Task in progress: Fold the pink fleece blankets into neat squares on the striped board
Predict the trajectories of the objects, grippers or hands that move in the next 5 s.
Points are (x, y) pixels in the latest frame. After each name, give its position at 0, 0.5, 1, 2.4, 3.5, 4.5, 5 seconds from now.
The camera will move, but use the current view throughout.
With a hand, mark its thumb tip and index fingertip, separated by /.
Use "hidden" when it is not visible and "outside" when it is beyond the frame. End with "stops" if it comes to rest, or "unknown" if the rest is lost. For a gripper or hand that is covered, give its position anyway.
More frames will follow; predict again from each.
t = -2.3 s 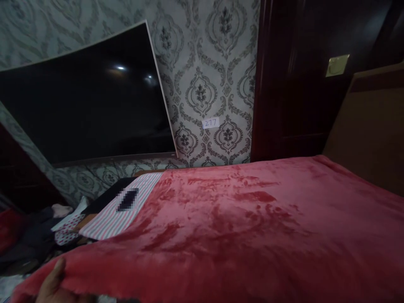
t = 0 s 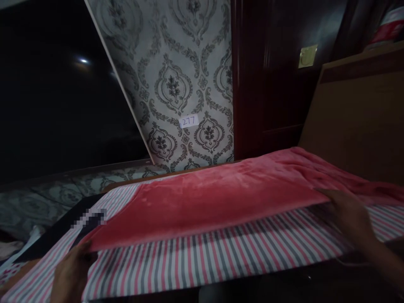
pink fleece blanket: (234, 195) (240, 220) (238, 222) (234, 220) (220, 215) (231, 203) (234, 202)

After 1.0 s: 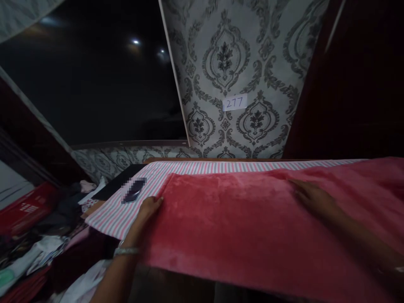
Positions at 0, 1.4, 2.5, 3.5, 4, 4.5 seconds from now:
pink fleece blanket: (278, 227) (272, 224) (253, 212) (275, 205) (279, 205) (289, 212)
left hand: (161, 198)/(157, 206) (166, 177)/(164, 180) (170, 169)/(166, 171) (148, 210)/(145, 210) unknown

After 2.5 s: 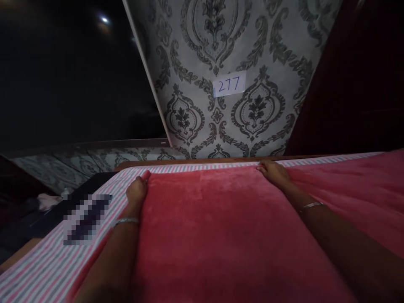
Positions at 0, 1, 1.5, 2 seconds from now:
pink fleece blanket: (259, 231) (299, 233) (303, 231) (318, 241)
left hand: (146, 179)/(142, 182) (108, 251)/(104, 249) unknown
right hand: (257, 167)/(257, 168) (376, 295)/(345, 254) outside/(363, 272) outside/(366, 291)

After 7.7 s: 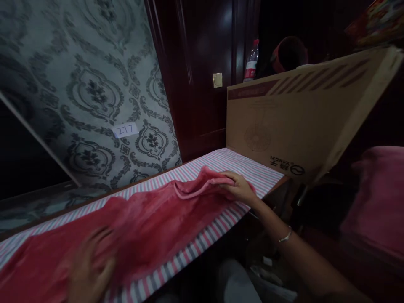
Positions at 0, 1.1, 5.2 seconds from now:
pink fleece blanket: (136, 229) (170, 217) (161, 239)
left hand: (132, 238)/(134, 223) (200, 138)/(202, 141) (94, 278)/(107, 264)
right hand: (219, 184)/(215, 178) (256, 186)/(254, 183) (272, 176)/(268, 171)

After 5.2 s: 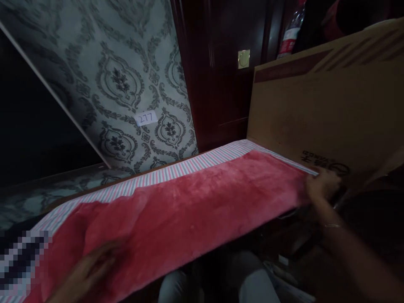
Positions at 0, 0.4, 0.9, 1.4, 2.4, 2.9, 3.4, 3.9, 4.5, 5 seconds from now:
pink fleece blanket: (177, 221) (185, 216) (196, 210) (196, 205) (210, 190) (207, 193) (204, 195) (202, 186) (199, 187) (195, 192)
left hand: (122, 244)/(132, 234) (180, 181)/(182, 179) (182, 176)/(183, 177) (188, 175)/(188, 172) (193, 180)/(194, 173) (183, 175)/(182, 177) (182, 175)/(181, 178) (182, 168)/(180, 171) (183, 166)/(182, 171) (192, 169)/(189, 164)
right hand: (300, 171)/(296, 166) (227, 170)/(220, 167) (218, 165)/(216, 166) (219, 167)/(215, 167) (262, 150)/(264, 145) (263, 152)/(266, 151) (267, 152)/(270, 153) (261, 147)/(264, 147) (276, 157)/(283, 160) (256, 167)/(257, 158)

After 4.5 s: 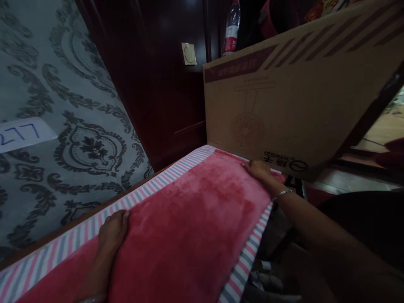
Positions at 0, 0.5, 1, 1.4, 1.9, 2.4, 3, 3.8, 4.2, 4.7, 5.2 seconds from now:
pink fleece blanket: (158, 252) (148, 280) outside outside outside outside outside outside outside outside outside
left hand: (128, 211)/(129, 217) (142, 214)/(138, 204) outside/(192, 277) outside/(203, 267) (208, 249)/(204, 226) (222, 251)/(225, 231) (207, 224)/(212, 210) outside/(256, 265) outside/(183, 273) outside outside
right hand: (243, 165)/(250, 167) (229, 185)/(228, 171) (242, 203)/(238, 191) (229, 217)/(223, 199) (224, 201)/(218, 190) (232, 184)/(233, 173) (240, 176)/(244, 169) (257, 177)/(258, 171) (221, 227)/(214, 210) (240, 242)/(230, 223) (232, 273)/(206, 260)

